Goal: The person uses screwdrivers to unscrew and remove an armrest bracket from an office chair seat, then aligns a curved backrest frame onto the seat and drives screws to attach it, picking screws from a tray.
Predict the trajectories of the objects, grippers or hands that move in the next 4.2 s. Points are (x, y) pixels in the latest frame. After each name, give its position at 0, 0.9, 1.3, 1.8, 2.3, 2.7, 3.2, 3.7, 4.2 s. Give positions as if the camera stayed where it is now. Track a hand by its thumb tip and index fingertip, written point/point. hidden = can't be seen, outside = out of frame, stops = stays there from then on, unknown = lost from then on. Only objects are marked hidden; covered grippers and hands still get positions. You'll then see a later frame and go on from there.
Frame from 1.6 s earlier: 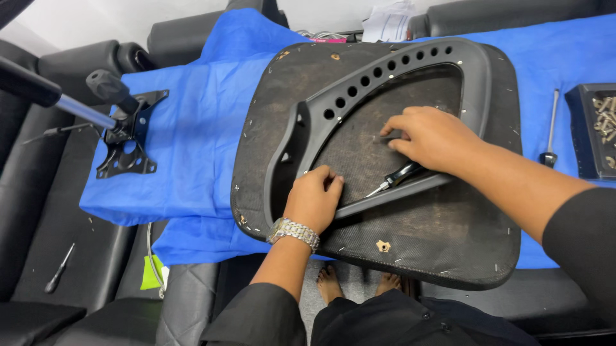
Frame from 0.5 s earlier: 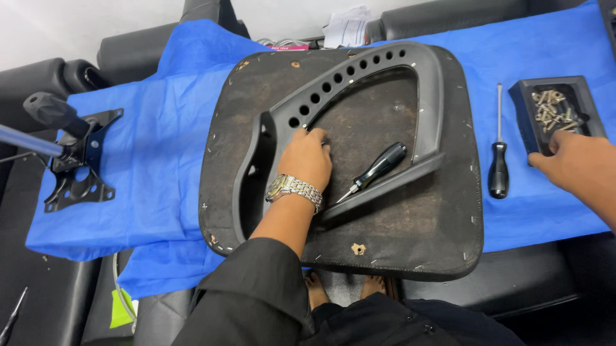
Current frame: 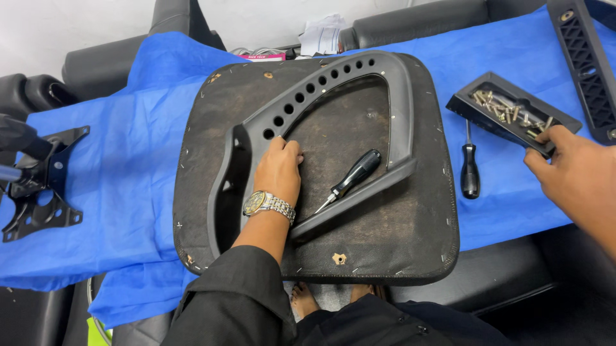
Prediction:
gray plastic armrest frame with holes: (293, 114) (293, 114) (293, 114) (293, 114) (293, 114) (275, 122) (266, 140) (261, 135) (258, 120)
black tray of screws: (512, 114) (340, 136) (338, 141) (339, 140) (318, 166) stops
black-handled screwdriver: (346, 183) (346, 183) (346, 183) (346, 183) (344, 185) (315, 154) (188, 180) (144, 193) (143, 193)
left hand: (298, 155)/(295, 158) (279, 157)/(278, 158) (306, 142)/(303, 144) (323, 160)/(321, 161) (233, 162)/(227, 156) (236, 191)/(230, 186) (246, 198)/(230, 180) stops
right hand: (542, 164)/(537, 157) (400, 148)/(392, 132) (388, 144)/(378, 128) (374, 149)/(378, 141) (381, 176)/(372, 158) (334, 145)/(335, 121) (218, 167)/(213, 135) (188, 182)/(184, 151) (180, 180)/(201, 159)

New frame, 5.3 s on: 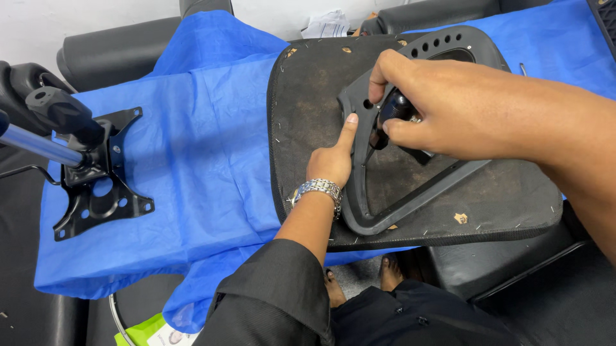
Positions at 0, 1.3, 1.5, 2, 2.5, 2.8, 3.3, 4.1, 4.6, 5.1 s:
gray plastic armrest frame with holes: (366, 99) (374, 98) (372, 102) (378, 98) (378, 100) (371, 99) (379, 99) (382, 100) (376, 103) (398, 91)
black-handled screwdriver: (383, 130) (386, 134) (385, 137) (384, 138) (390, 134) (389, 133) (390, 136) (398, 137) (408, 135) (445, 118)
left hand: (354, 116)/(335, 156) (351, 111)/(341, 141) (350, 112)/(340, 141) (351, 112)/(343, 143) (352, 111)/(343, 143) (352, 112)/(343, 143) (352, 112)/(342, 142) (354, 115)/(343, 145) (352, 123)/(343, 154) (368, 171)/(363, 158)
right hand: (378, 125)/(379, 91) (402, 115)/(409, 86) (388, 139)/(380, 92) (395, 123)/(398, 84) (405, 112)/(410, 87) (397, 105)/(405, 82) (408, 121)/(406, 79) (406, 127)/(401, 76) (419, 138)/(392, 103) (475, 107)/(457, 78)

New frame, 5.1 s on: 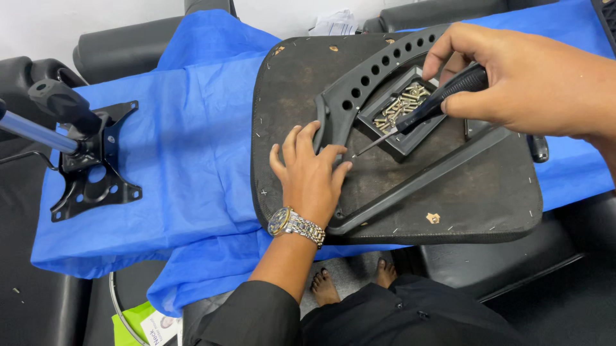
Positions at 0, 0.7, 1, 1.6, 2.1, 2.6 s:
gray plastic armrest frame with holes: (368, 87) (416, 69) (423, 69) (423, 69) (381, 89) (369, 102)
black tray of screws: (401, 112) (401, 112) (401, 112) (417, 119) (413, 130) (413, 130)
black-handled screwdriver: (416, 117) (491, 97) (508, 91) (483, 75) (426, 66) (394, 80)
left hand: (349, 167)/(344, 154) (392, 138)/(389, 133) (369, 130)/(375, 124) (390, 144)/(384, 141) (328, 133)/(302, 134) (338, 108)/(321, 88)
right hand: (449, 108)/(434, 78) (526, 92)/(511, 67) (539, 86)/(533, 60) (498, 59)/(497, 31) (434, 54)/(431, 22) (399, 72)/(398, 41)

